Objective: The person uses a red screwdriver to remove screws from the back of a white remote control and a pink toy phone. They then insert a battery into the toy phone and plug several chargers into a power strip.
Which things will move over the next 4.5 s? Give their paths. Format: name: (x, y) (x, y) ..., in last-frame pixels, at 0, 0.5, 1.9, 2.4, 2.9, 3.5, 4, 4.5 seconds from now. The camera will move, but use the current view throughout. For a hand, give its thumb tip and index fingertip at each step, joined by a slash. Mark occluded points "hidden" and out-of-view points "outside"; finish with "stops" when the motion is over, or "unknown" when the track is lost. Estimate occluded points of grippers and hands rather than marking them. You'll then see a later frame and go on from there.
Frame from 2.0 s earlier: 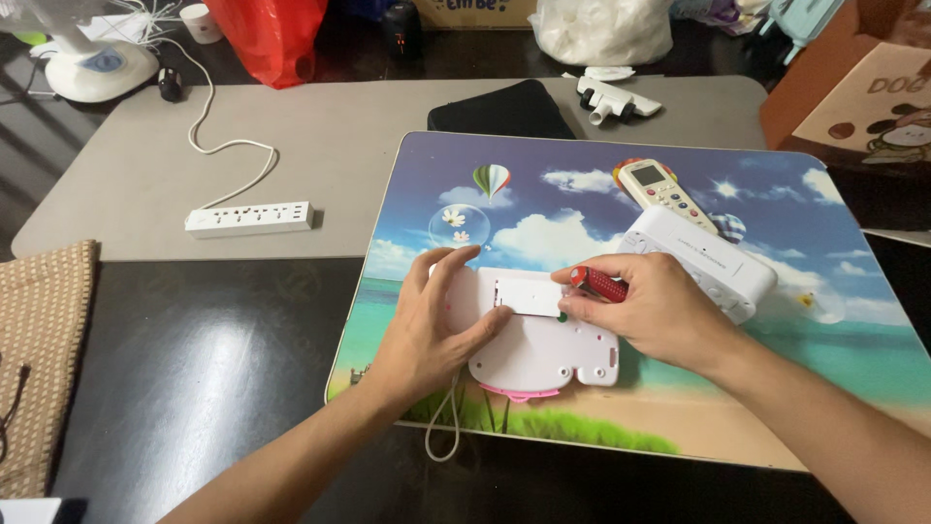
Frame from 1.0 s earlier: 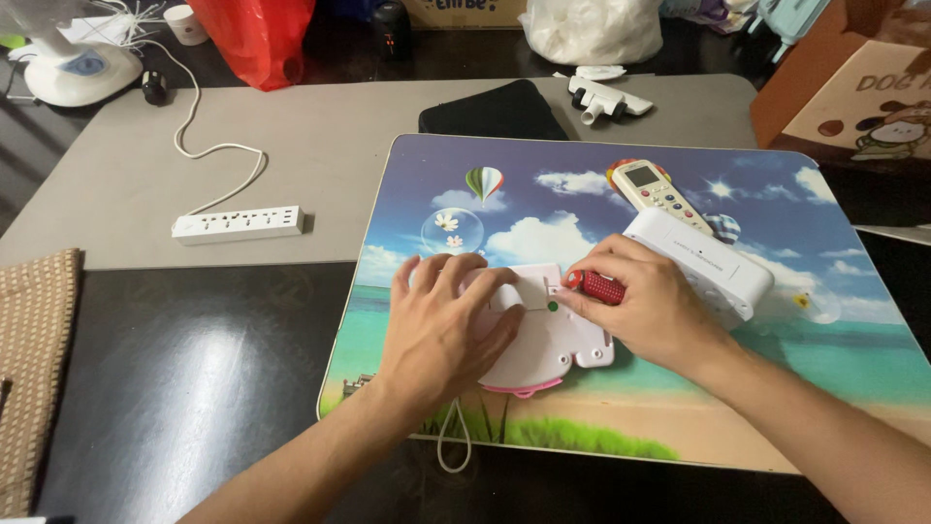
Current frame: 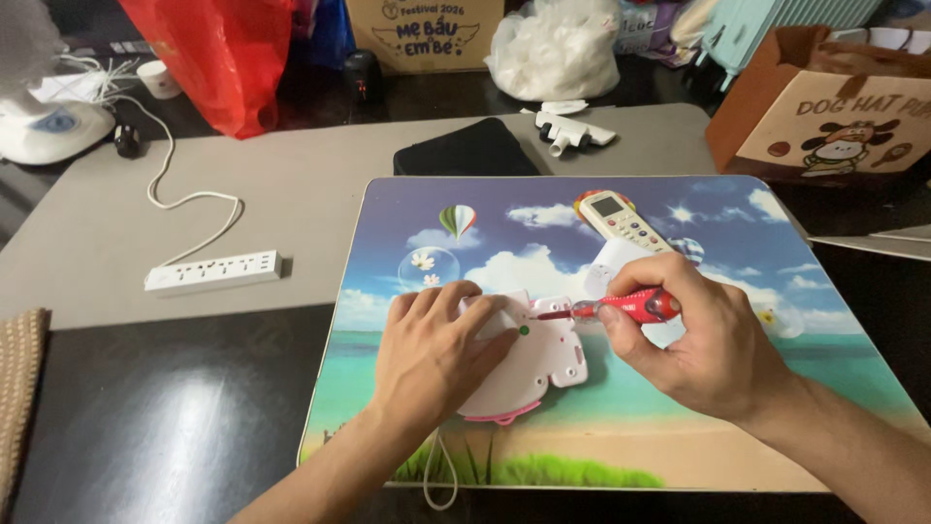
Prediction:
red screwdriver: (618, 307) (611, 322) (589, 286) (586, 299) (590, 306) (581, 309) (595, 302) (631, 379)
pink toy phone: (516, 358) (515, 355) (508, 353) (507, 354) (512, 349) (507, 348) (494, 348) (492, 344)
left hand: (508, 341)/(492, 306) (511, 336)/(491, 307) (510, 316)/(489, 287) (511, 313)/(492, 282) (526, 338)/(502, 292) (509, 327)/(489, 301) (483, 325)/(471, 267) (495, 344)/(451, 287)
right hand: (606, 315)/(629, 285) (601, 332)/(621, 301) (590, 301)/(590, 268) (589, 312)/(587, 281) (604, 330)/(596, 301) (598, 333)/(590, 309) (557, 311)/(551, 308) (541, 322)/(527, 313)

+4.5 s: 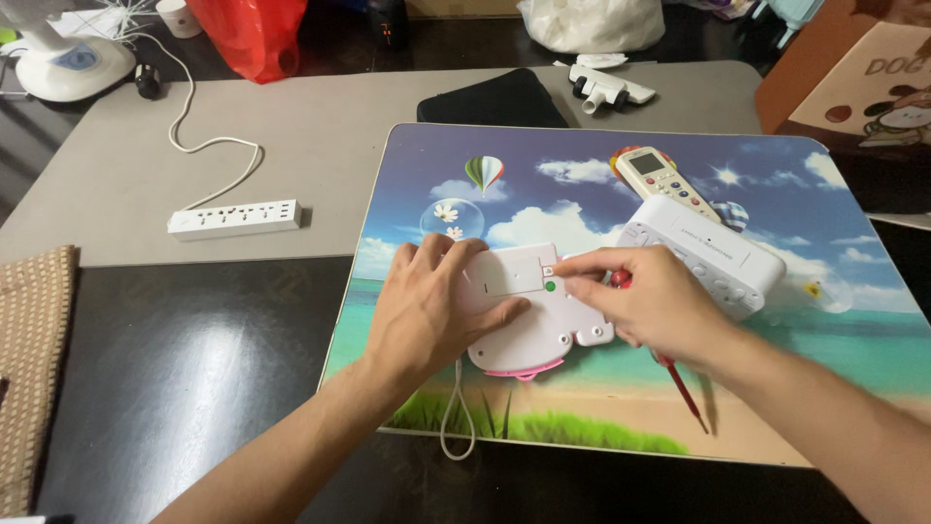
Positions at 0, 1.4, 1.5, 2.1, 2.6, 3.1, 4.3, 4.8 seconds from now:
red screwdriver: (662, 354) (630, 259) (628, 263) (623, 250) (620, 221) (619, 226) (629, 236) (597, 262)
left hand: (521, 309)/(478, 248) (542, 275)/(499, 238) (543, 273)/(499, 238) (541, 276)/(498, 239) (539, 271)/(499, 239) (547, 282)/(499, 241) (548, 279)/(497, 240) (545, 274)/(498, 240)
right hand: (570, 289)/(555, 280) (619, 266)/(648, 249) (619, 268)/(645, 251) (614, 254)/(640, 231) (606, 217)/(633, 190) (593, 249)/(600, 199) (619, 249)/(634, 224) (608, 286)/(621, 264)

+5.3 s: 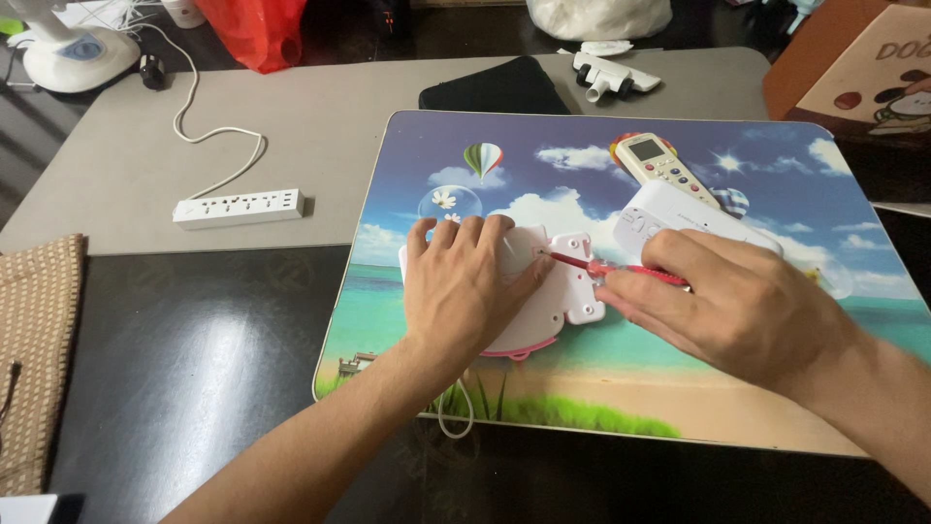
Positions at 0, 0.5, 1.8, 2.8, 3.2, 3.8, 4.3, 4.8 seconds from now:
red screwdriver: (618, 271) (590, 236) (619, 248) (582, 199) (615, 198) (603, 231) (598, 237) (588, 237)
right hand: (616, 304)/(621, 284) (586, 256)/(580, 231) (655, 274)/(640, 257) (556, 215)/(562, 165) (589, 216)/(614, 178) (609, 255)/(622, 227) (623, 256)/(630, 232) (605, 261)/(603, 227)

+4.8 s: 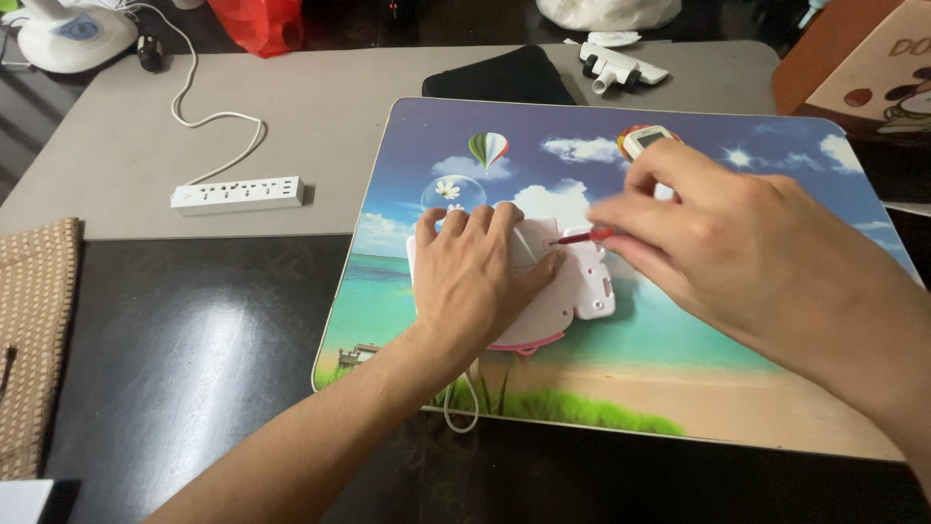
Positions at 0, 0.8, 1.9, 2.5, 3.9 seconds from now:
red screwdriver: (601, 234) (659, 203) (587, 239) (625, 228) (611, 213)
right hand: (617, 258)/(616, 224) (663, 208)/(668, 186) (600, 257)/(614, 228) (635, 244)/(673, 223) (610, 225)/(608, 205)

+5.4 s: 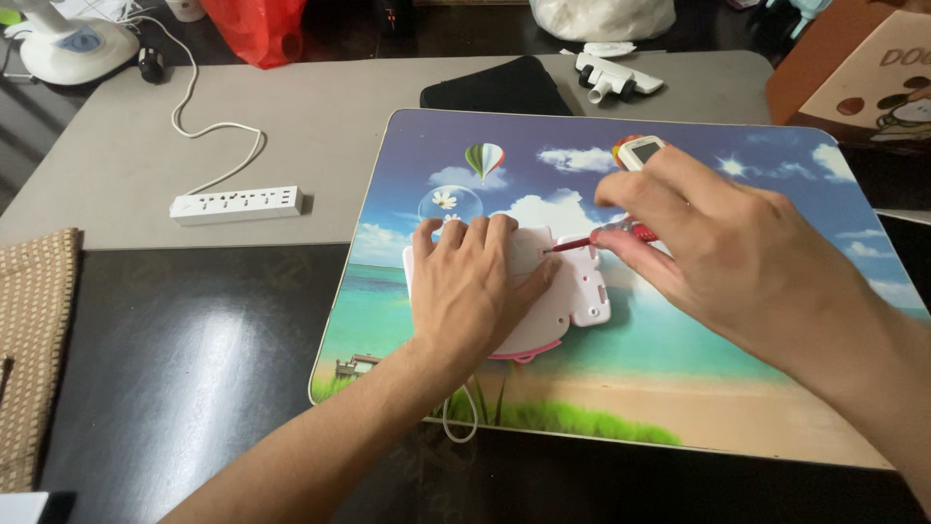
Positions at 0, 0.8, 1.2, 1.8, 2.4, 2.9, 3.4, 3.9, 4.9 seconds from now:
red screwdriver: (611, 237) (615, 227) (605, 241) (581, 216) (615, 220) (614, 221) (617, 214) (616, 211) (620, 228)
right hand: (602, 253)/(616, 195) (598, 251)/(616, 197) (592, 258)/(591, 225) (566, 232)/(550, 191) (611, 237)/(601, 199) (615, 238)/(605, 201) (616, 228)/(613, 189) (604, 222)/(610, 187) (621, 240)/(620, 218)

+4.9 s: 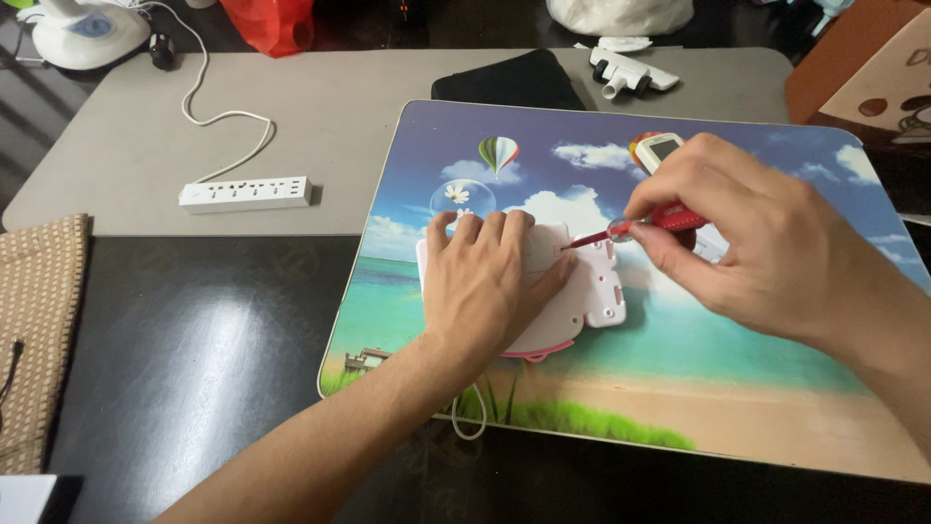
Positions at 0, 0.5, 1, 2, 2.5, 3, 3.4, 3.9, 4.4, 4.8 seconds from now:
red screwdriver: (640, 224) (600, 218) (593, 196) (652, 184) (646, 214) (630, 230) (619, 234) (591, 234) (580, 231) (585, 223)
left hand: (570, 258)/(517, 228) (570, 259)/(517, 231) (568, 258)/(516, 229) (567, 257)/(516, 229) (565, 260)/(517, 227) (556, 260)/(529, 232) (559, 262)/(527, 231) (555, 267)/(530, 231) stops
right hand: (641, 237)/(640, 214) (590, 237)/(575, 194) (583, 219)/(564, 171) (626, 191)/(673, 154) (640, 202)/(668, 188) (626, 215)/(657, 200) (634, 250)/(655, 226) (608, 237)/(620, 207) (581, 233)/(572, 204) (572, 235)/(551, 199)

